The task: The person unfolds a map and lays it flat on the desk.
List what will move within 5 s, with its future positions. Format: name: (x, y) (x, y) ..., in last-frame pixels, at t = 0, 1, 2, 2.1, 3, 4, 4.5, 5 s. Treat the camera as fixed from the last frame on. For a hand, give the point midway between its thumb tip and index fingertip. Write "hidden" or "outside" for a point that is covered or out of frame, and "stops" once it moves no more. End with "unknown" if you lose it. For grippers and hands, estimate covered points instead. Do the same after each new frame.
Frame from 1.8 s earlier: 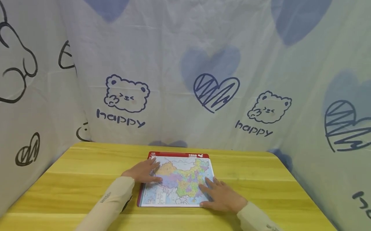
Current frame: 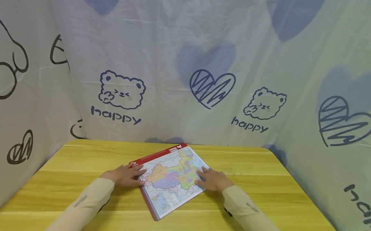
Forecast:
colorful folding map of China: (172, 178) (170, 179) (173, 178) (172, 179) (165, 173) (162, 173) stops
right hand: (195, 173) (193, 171) (193, 184) (193, 182) (186, 167) (181, 164) (170, 180) (163, 189)

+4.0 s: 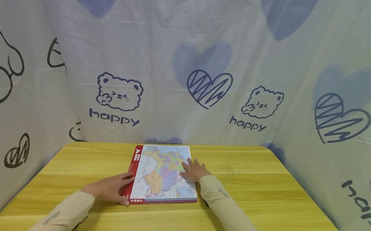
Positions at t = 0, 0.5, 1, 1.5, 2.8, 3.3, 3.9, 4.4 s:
colorful folding map of China: (162, 174) (161, 174) (162, 174) (161, 174) (162, 173) (163, 171) (167, 167) (173, 164)
right hand: (180, 165) (169, 180) (162, 189) (161, 190) (163, 192) (163, 189) (171, 180) (183, 165)

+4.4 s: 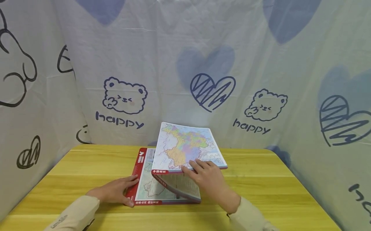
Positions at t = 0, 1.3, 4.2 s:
colorful folding map of China: (177, 166) (190, 160) (183, 173)
left hand: (139, 188) (129, 185) (106, 187)
right hand: (186, 166) (228, 143) (243, 193)

